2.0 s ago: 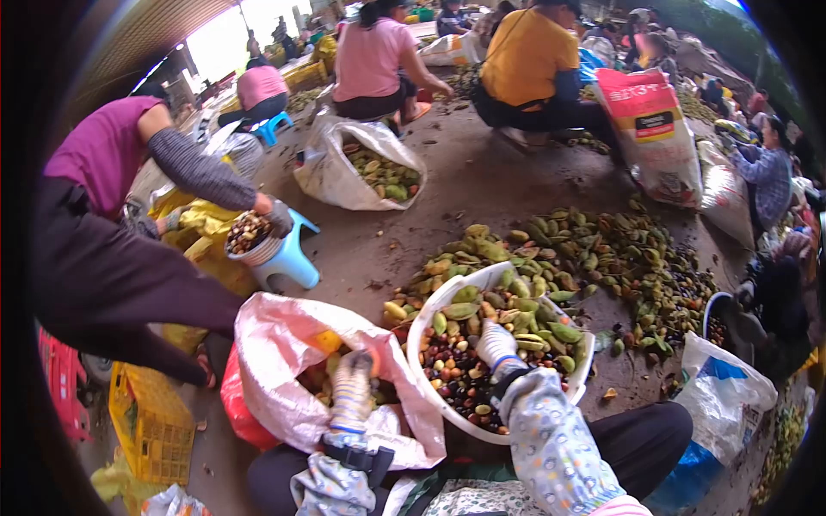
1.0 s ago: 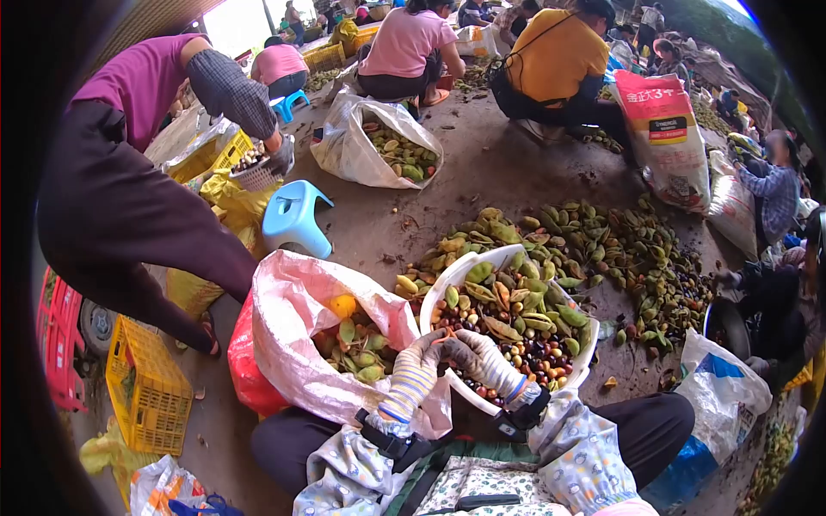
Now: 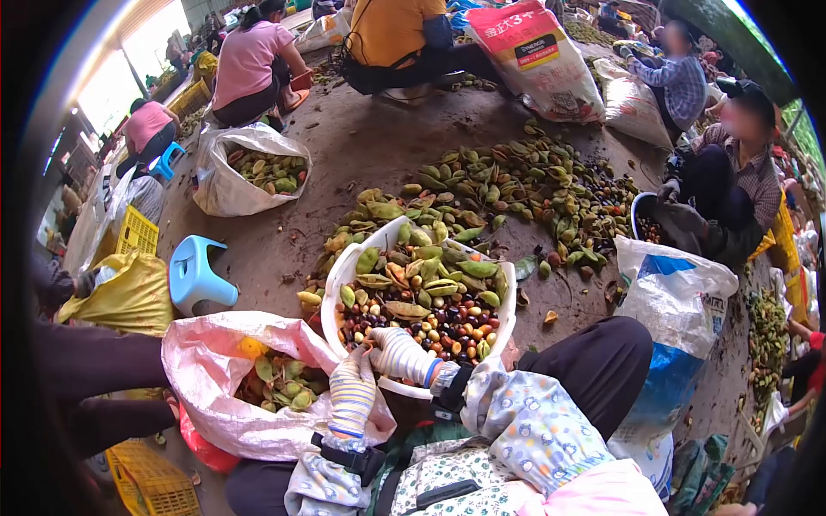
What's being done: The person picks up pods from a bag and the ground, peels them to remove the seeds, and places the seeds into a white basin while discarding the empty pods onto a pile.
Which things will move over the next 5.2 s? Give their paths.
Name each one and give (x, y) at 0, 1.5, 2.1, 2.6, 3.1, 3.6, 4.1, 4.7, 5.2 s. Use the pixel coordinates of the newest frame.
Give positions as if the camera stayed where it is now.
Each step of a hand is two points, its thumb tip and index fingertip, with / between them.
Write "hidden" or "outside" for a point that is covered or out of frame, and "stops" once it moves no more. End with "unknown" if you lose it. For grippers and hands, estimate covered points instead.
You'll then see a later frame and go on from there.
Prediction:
orange-brown pod: (369, 342) (350, 342) (376, 335) hidden hidden hidden hidden hidden hidden
yellow-green pod: hidden hidden hidden hidden (428, 288) (344, 344) (354, 326) (376, 331) (353, 335)
left hand: (365, 355)/(364, 345) (349, 341)/(345, 330) (383, 350)/(377, 331) (263, 358)/(250, 344) (308, 341)/(302, 331) (326, 342)/(336, 333) (363, 348)/(339, 318) (380, 364)/(367, 325) (340, 340)/(340, 329)
right hand: (370, 353)/(370, 345) (359, 326)/(355, 340) (368, 345)/(368, 326) (389, 317)/(384, 300) (427, 304)/(438, 283) (338, 357)/(337, 343) (349, 335)/(348, 323) (373, 334)/(366, 325) (364, 342)/(354, 310)

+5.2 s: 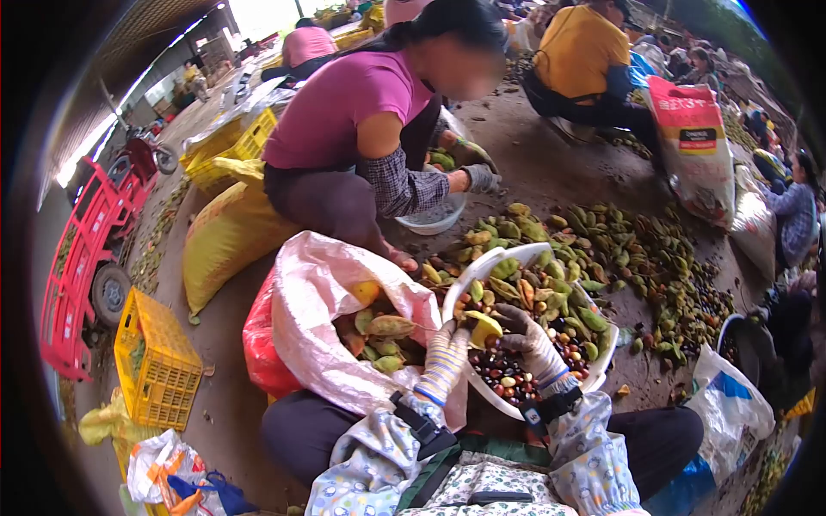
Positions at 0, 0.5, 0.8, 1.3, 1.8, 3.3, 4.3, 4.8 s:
yellow-green pod: (483, 329) (489, 322) (494, 328) (490, 346) hidden hidden hidden hidden
pale green pod: hidden hidden hidden hidden hidden (487, 329) (404, 348) (370, 355)
left hand: (464, 328)/(467, 318) (480, 334)/(477, 323) (488, 350)/(483, 310) (488, 356)/(489, 331) (395, 308)/(379, 287) (486, 342)/(491, 308) (344, 320)/(346, 316) (441, 313)/(417, 288)
right hand: (500, 341)/(497, 308) (490, 324)/(491, 316) (495, 329)/(493, 316) (478, 348)/(479, 332) (503, 287)/(516, 263) (481, 331)/(487, 310) (514, 290)/(507, 282) (479, 317)/(480, 301)

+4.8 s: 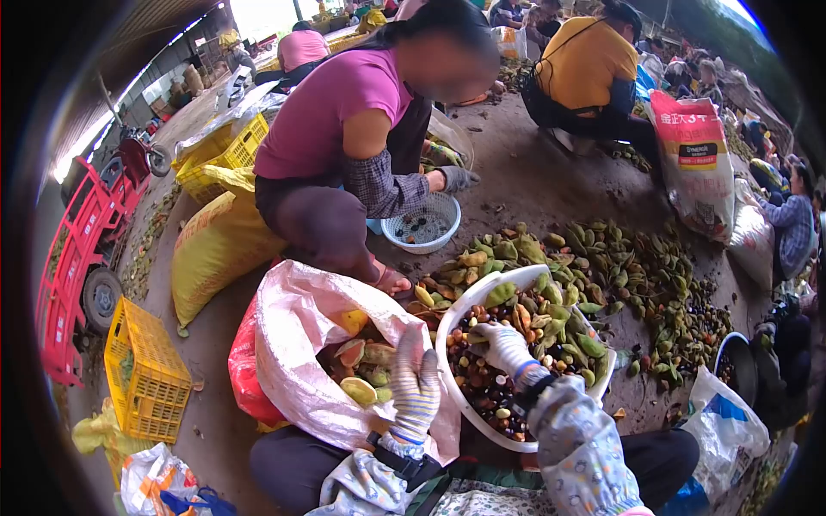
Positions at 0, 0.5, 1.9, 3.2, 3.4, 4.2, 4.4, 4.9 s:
green pod: (475, 338) (485, 372) hidden (366, 386) (366, 386) (366, 386) hidden hidden
small yellowish pod: hidden hidden hidden (477, 365) (477, 367) (463, 381) hidden hidden
small olive-green pod: hidden hidden hidden hidden hidden hidden (523, 348) (468, 375)
left hand: (434, 352)/(408, 325) (488, 390)/(486, 361) (390, 348)/(378, 330) (480, 375)/(482, 363) (480, 378)/(482, 360) (464, 369)/(461, 358) (373, 333)/(370, 329) (473, 378)/(479, 372)
right hand: (474, 348)/(475, 330) (489, 358)/(484, 373) (519, 342)/(513, 341) (489, 358)/(476, 361) (490, 362)/(475, 369) (532, 356)/(547, 346) (521, 360)/(527, 346) (466, 397)/(458, 371)

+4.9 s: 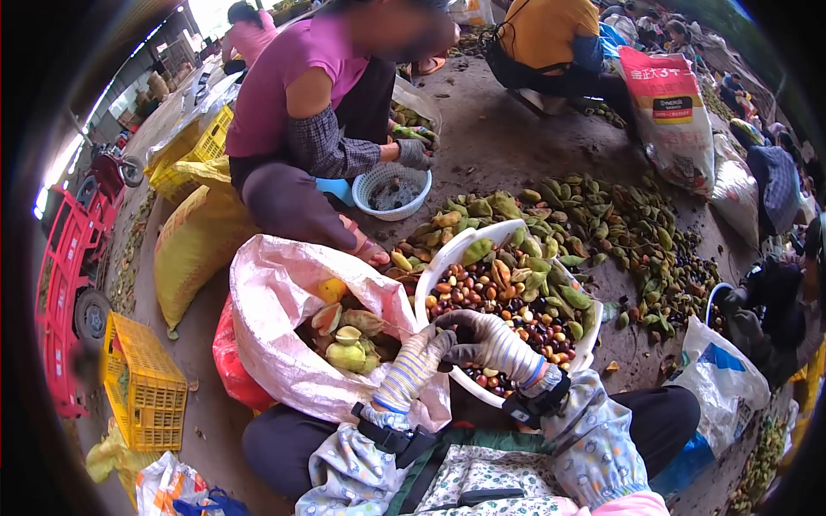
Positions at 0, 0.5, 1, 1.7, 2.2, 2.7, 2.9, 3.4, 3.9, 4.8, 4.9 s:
left hand: (453, 333)/(459, 327) (460, 337)/(453, 304) (467, 338)/(466, 311) (427, 313)/(410, 288) (459, 342)/(449, 326) (462, 322)/(459, 308) (448, 325)/(448, 313) (314, 310)/(318, 301) (469, 340)/(449, 304) (440, 314)/(455, 312) (461, 325)/(466, 316)
right hand: (446, 353)/(436, 327) (467, 313)/(456, 312) (466, 324)/(458, 317) (519, 303)/(520, 281) (491, 315)/(478, 304) (461, 333)/(456, 312) (465, 330)/(456, 296) (520, 318)/(527, 300) (460, 330)/(455, 311) (462, 332)/(446, 303) (449, 341)/(441, 315)

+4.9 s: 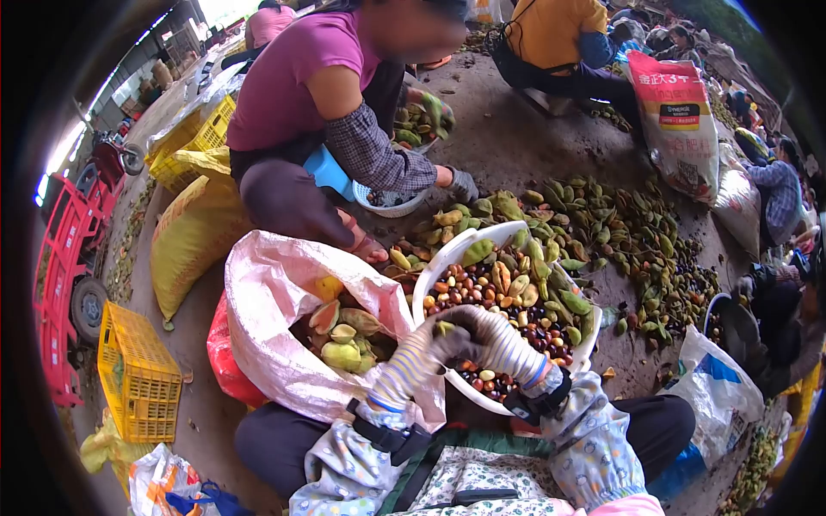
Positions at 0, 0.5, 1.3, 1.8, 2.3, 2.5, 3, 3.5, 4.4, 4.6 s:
green pod: (444, 329) (451, 329) (335, 303) hidden hidden hidden hidden hidden hidden hidden
long yellow-brown pod: hidden hidden hidden hidden (477, 304) (450, 314) (442, 321) (448, 345) (413, 380) (405, 388)
left hand: (460, 331)/(465, 321) (452, 326)/(463, 320) (313, 299)/(331, 295) (318, 312)/(301, 311) (452, 330)/(430, 298) (466, 338)/(450, 305) (426, 322)/(442, 326) (466, 348)/(447, 334) (460, 354)/(459, 339) (476, 374)/(475, 359)
right hand: (447, 347)/(440, 320) (462, 328)/(450, 312) (510, 290)/(513, 274) (520, 312)/(520, 291) (490, 305)/(479, 301) (465, 321)/(453, 314) (455, 331)/(446, 331) (450, 347)/(454, 324) (535, 303)/(535, 287) (524, 305)/(532, 288)

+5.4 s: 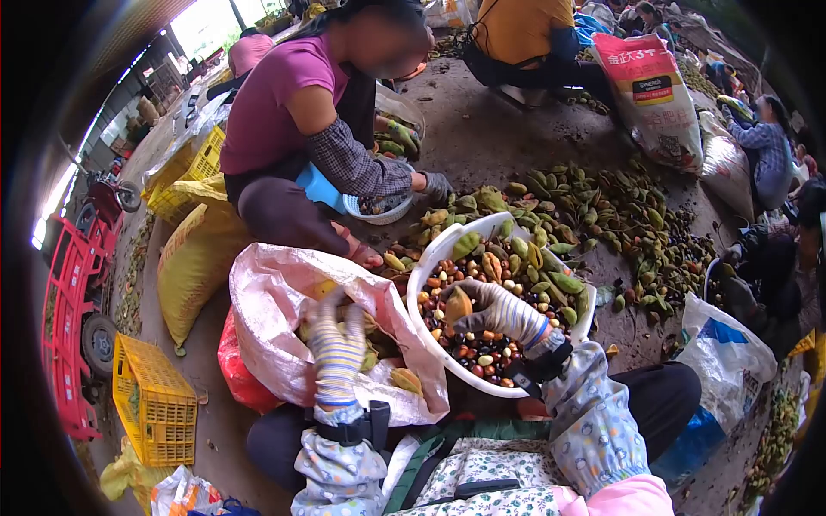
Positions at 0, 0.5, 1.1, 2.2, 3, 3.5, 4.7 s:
orange pod: (457, 304) (458, 309) (441, 322) (341, 324) (341, 324) (341, 324) hidden
slim olive-green pod: hidden hidden hidden (519, 245) (494, 307) (492, 331) (482, 335)
left hand: (355, 306)/(341, 290) (456, 336)/(468, 321) (441, 325)/(435, 321) (471, 336)/(451, 308) (480, 310)/(488, 314) (493, 339)/(487, 335) (475, 311)/(487, 317)
right hand: (456, 330)/(444, 296) (440, 320)/(443, 308) (445, 340)/(439, 311) (498, 276)/(506, 265) (490, 309)/(488, 310) (496, 335)/(488, 321) (484, 346)/(470, 322)

